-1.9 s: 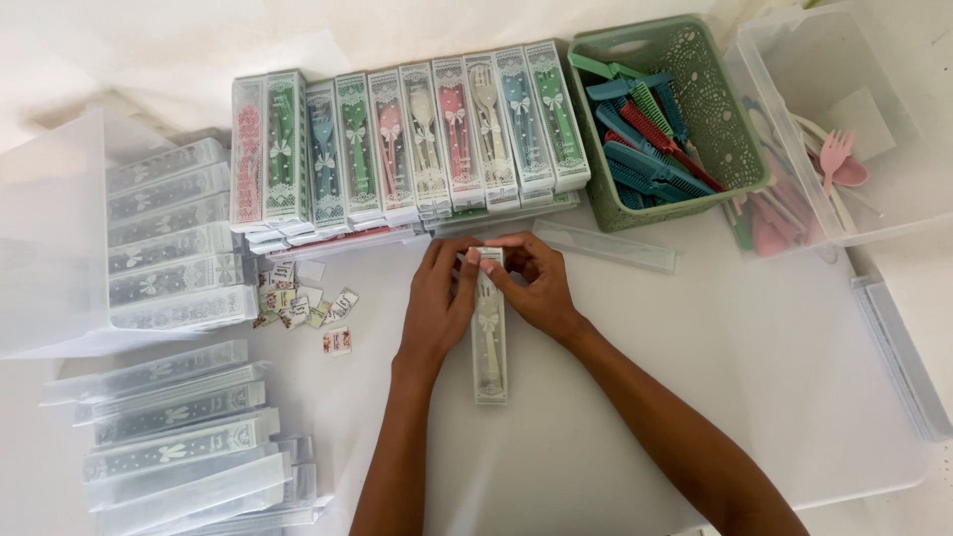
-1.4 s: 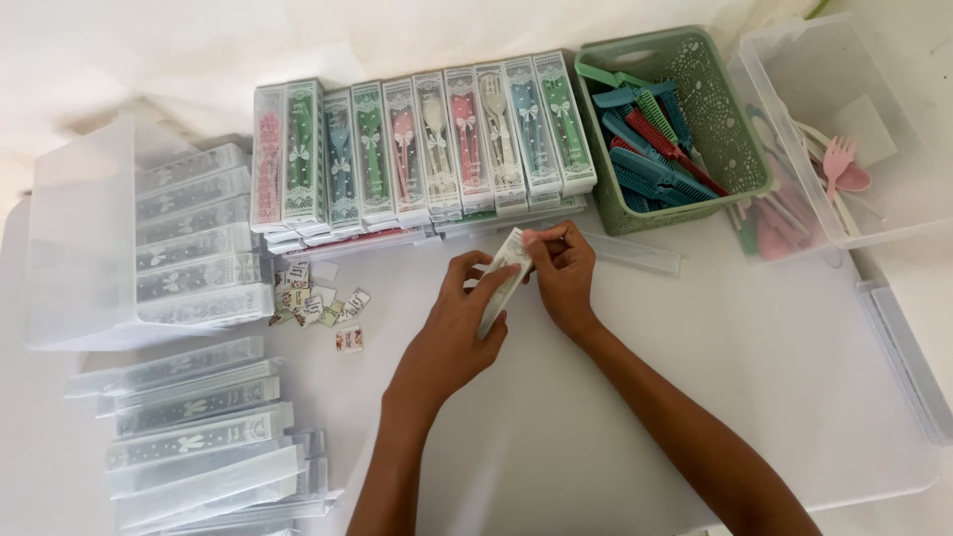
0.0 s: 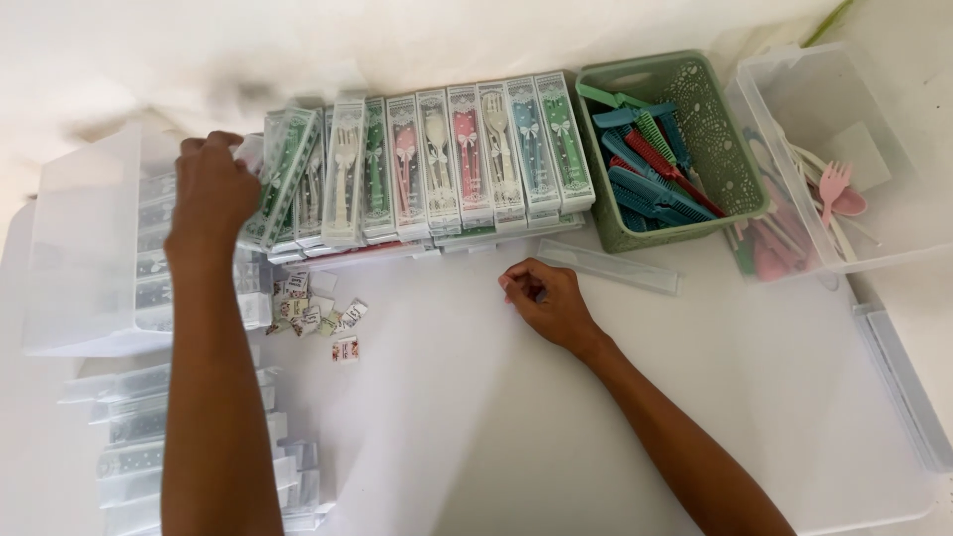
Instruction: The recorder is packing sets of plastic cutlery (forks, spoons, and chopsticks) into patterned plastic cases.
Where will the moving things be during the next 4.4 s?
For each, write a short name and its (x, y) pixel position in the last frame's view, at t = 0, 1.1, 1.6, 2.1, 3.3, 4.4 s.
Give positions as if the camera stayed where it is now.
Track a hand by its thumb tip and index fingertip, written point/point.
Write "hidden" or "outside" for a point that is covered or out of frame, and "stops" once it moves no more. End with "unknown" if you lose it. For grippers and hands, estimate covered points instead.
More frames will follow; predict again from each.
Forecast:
patterned case with pink contents: (252, 155) (259, 162) (262, 166) (264, 164) (276, 183) (276, 183)
patterned case with green contents: (280, 179) (304, 181) stops
left hand: (241, 168)/(237, 142) (273, 191)/(255, 174) (265, 185)/(263, 171) (265, 177)/(260, 162) (238, 258)/(241, 237) (160, 118)/(151, 106)
right hand: (503, 283)/(506, 285) (373, 252)/(373, 211) (335, 246)/(330, 180) (337, 255)/(330, 177) (478, 316)/(475, 310) (485, 299)/(485, 291)

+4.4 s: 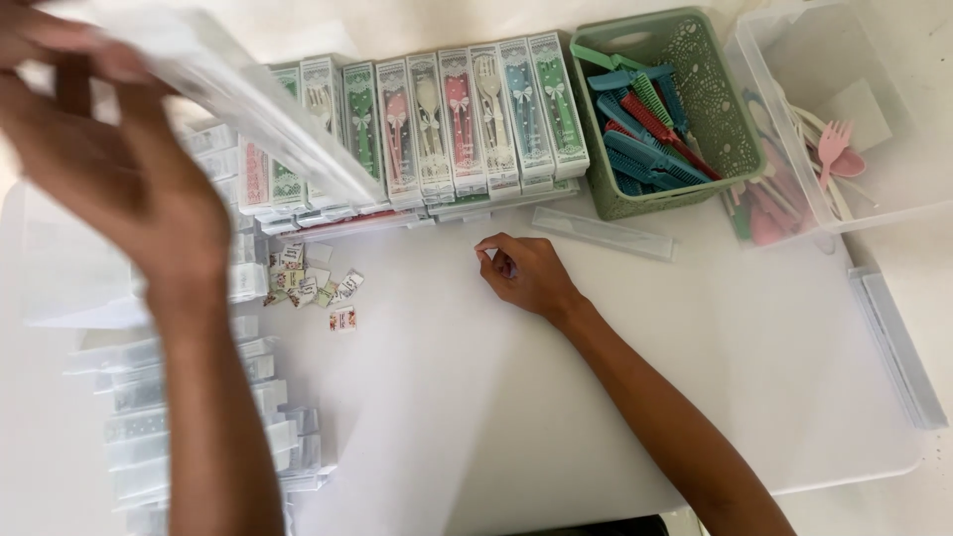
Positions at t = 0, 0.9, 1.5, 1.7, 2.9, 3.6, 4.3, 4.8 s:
clear case with white bow pattern: (246, 104) (494, 309) (515, 301) (510, 310) (504, 316) (514, 347) (523, 343) (506, 339)
left hand: (133, 59)/(121, 45) (482, 239)/(478, 231) (492, 237)/(490, 228) (497, 240)/(492, 228) (496, 243)/(495, 237) (500, 249)/(501, 247) (491, 245)/(490, 243) (493, 245)/(500, 244)
right hand: (482, 260)/(482, 252) (517, 244)/(520, 235) (517, 249)/(507, 232) (513, 258)/(507, 243) (518, 262)/(515, 246) (520, 256)/(525, 258) (516, 249)/(520, 248) (513, 249)/(520, 251)

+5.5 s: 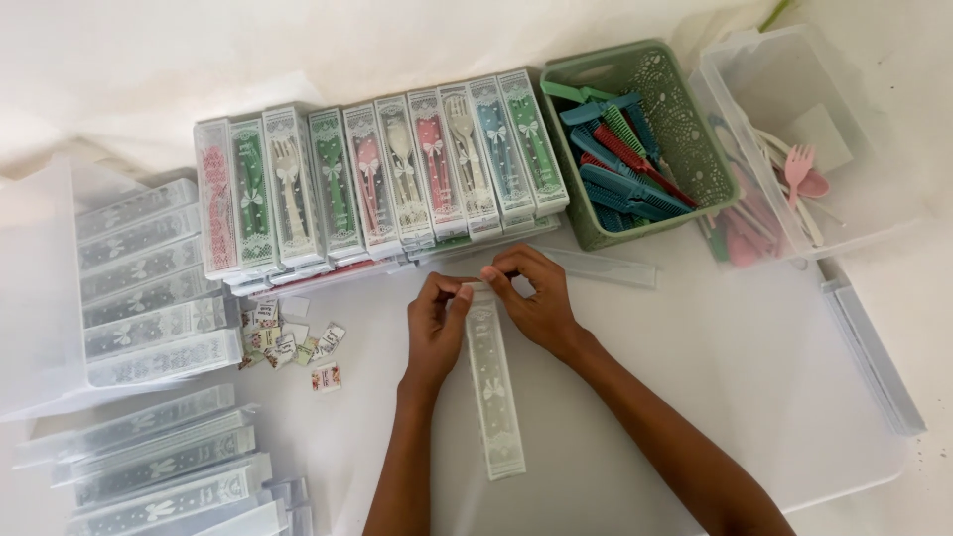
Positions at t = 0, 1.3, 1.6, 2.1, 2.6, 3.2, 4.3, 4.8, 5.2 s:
pink plastic spoon: (810, 185) hidden hidden hidden hidden hidden hidden hidden (789, 71)
long dusty-pink utensil: hidden hidden hidden hidden (817, 204) (839, 194) stops
right hand: (486, 276)/(492, 277) (773, 166)/(768, 155) (762, 132)/(781, 119) (753, 151)/(755, 138) (769, 153)/(790, 136) (764, 137)/(784, 115) (798, 169)/(802, 150) (781, 156)/(815, 135) (779, 72)/(804, 80)

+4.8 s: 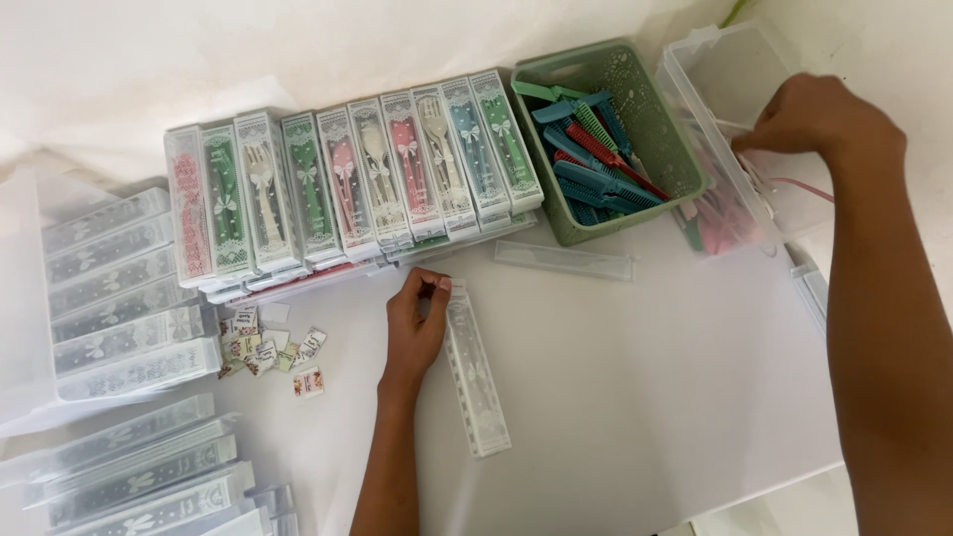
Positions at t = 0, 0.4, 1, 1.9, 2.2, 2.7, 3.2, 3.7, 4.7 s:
pink plastic spoon: hidden (744, 63) (766, 52) (804, 32) (742, 119) (770, 182) (779, 164) (785, 135) (799, 66)
right hand: (743, 146)/(774, 126) (736, 66)/(760, 73) (745, 118)/(783, 103) (778, 28)/(783, 37) (713, 119)/(716, 122) (695, 173)/(695, 179) (715, 145)/(723, 161) (725, 162)/(734, 163) (748, 118)/(772, 108)

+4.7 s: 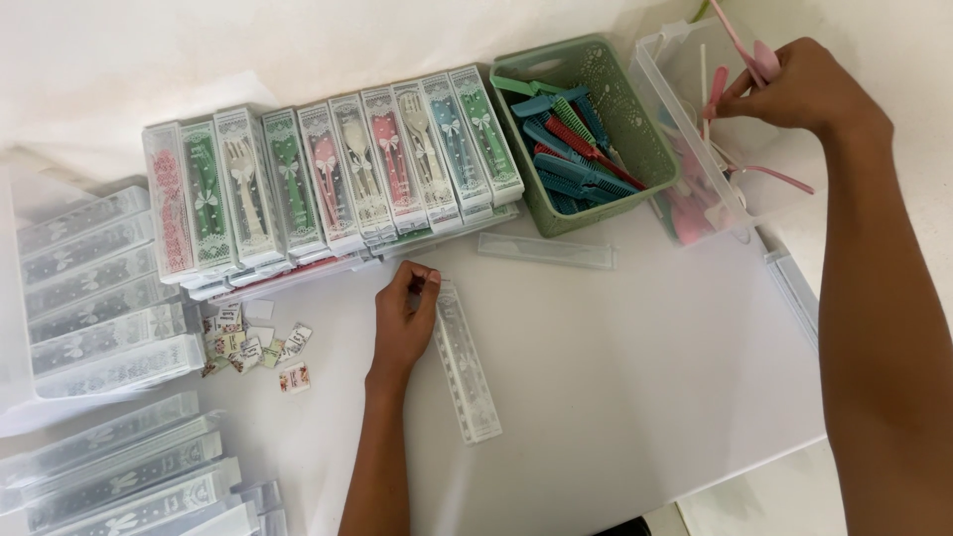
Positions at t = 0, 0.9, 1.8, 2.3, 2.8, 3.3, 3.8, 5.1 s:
clear case with white bow pattern: (465, 359) (388, 374) (407, 368) stops
pink plastic fork: (716, 92) hidden (459, 320) stops
pink plastic spoon: (768, 64) (482, 286) (458, 305) stops
pink chopsticks: (736, 42) (452, 274) (435, 268) (436, 250) (469, 238) (473, 222) (466, 229) (458, 275)
left hand: (436, 272)/(434, 285) (339, 287)/(340, 294) (358, 287)/(359, 294) (362, 285)/(362, 292) (365, 285)/(365, 292) (368, 284)/(368, 291) stops
right hand: (722, 115)/(745, 105) (486, 305)/(490, 289) (461, 298)/(461, 294) (444, 270)/(435, 255) (454, 258)/(443, 254) (473, 243)/(458, 215) (473, 255)/(455, 240) (455, 290)/(449, 280)

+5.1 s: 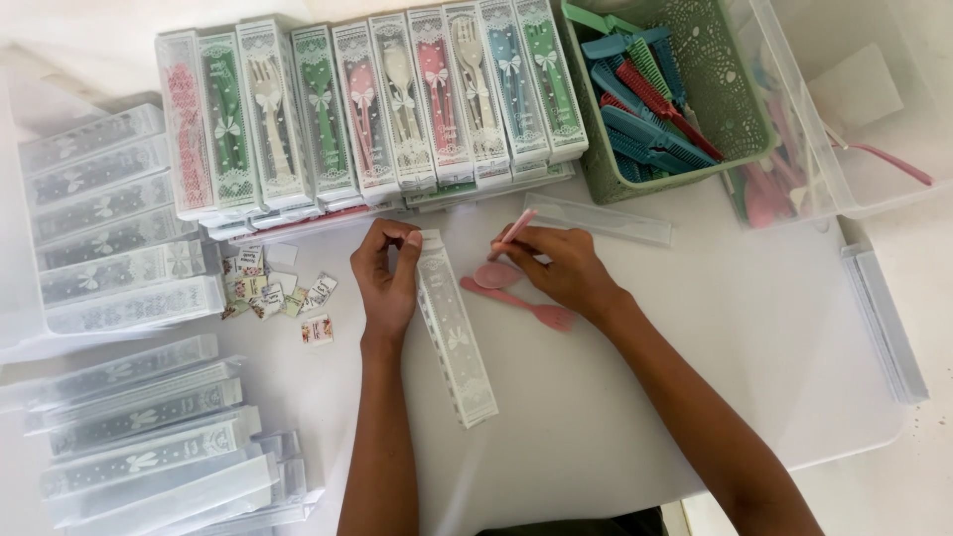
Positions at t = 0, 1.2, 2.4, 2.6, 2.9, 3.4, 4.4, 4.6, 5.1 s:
clear case with white bow pattern: (454, 329) (468, 332) (470, 343) (471, 340) (471, 337) (471, 337) (466, 326) stops
pink plastic spoon: (517, 272) (520, 260) (520, 260) (520, 260) (520, 260) (520, 260) (520, 260) (517, 269) (489, 250)
pink chopsticks: (511, 234) (457, 170) (465, 191) (457, 192) (463, 188) (468, 274) (466, 324) stops
left hand: (415, 232)/(414, 241) (441, 244)/(445, 250) (464, 252)/(464, 256) (464, 249)/(460, 256) (460, 246)/(456, 252) (459, 246)/(454, 253) (426, 232)/(435, 239) (416, 231)/(425, 236) (412, 229)/(421, 234)
right hand: (505, 249)/(500, 238) (450, 208)/(446, 204) (466, 230)/(454, 134) (462, 218)/(446, 166) (455, 217)/(448, 138) (458, 219)/(447, 208) (503, 232)/(511, 229) (530, 284)/(535, 267) (499, 249)/(497, 240)

